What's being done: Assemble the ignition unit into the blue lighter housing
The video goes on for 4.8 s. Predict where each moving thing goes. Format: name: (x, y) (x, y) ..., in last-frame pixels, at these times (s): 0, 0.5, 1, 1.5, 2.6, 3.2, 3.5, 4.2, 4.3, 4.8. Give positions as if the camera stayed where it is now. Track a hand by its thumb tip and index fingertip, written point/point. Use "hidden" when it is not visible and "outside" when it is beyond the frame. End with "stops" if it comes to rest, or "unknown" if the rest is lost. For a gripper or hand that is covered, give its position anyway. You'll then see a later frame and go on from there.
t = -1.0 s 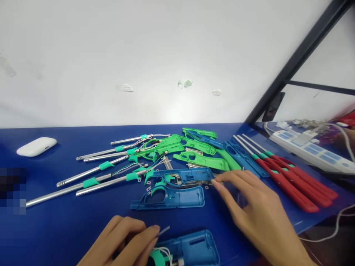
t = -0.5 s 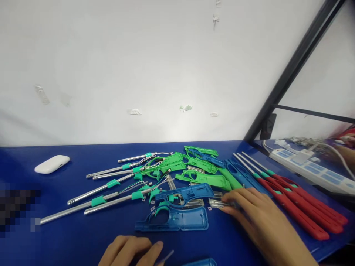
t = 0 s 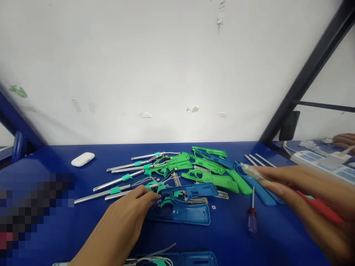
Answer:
clear plastic lighter fuel tank: (253, 173) (247, 174) (196, 185) (172, 212) (149, 225) (147, 230) (141, 234) (183, 221) (196, 224) (193, 242)
small metal valve lever: hidden hidden (151, 193) hidden (131, 233) (133, 236) (129, 238) (167, 218) (181, 221) (180, 242)
left hand: (145, 199)/(158, 201) (154, 194)/(153, 205) (146, 201)/(151, 199) (142, 212)/(149, 218) (132, 224)/(131, 230) (134, 229)/(124, 238) (131, 229)/(116, 249) (148, 244)/(153, 236) (154, 248)/(166, 239) (160, 246)/(165, 249)
right hand: (268, 188)/(249, 173) (264, 181)/(246, 174) (201, 188)/(196, 184) (171, 213)/(168, 214) (154, 220)/(145, 226) (152, 228)/(141, 220) (155, 221)/(138, 221) (183, 229)/(177, 210) (195, 232)/(189, 215) (197, 239)/(191, 244)

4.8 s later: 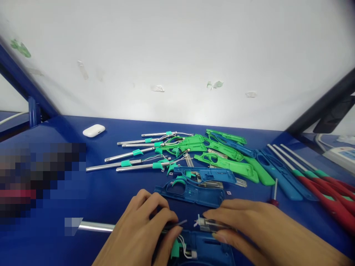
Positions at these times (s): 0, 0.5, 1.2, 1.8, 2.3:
clear plastic lighter fuel tank: (212, 225) (208, 225) (205, 220) stops
small metal valve lever: (197, 222) (193, 224) (190, 219) (189, 221) (189, 222)
left hand: (172, 220)/(177, 224) (172, 221)/(175, 231) (172, 214)/(182, 220) (176, 218)/(181, 230) (178, 219)/(183, 229)
right hand: (223, 225)/(206, 224) (212, 214)/(209, 234) (224, 241)/(202, 233) (222, 225)/(196, 224) (218, 224)/(194, 229)

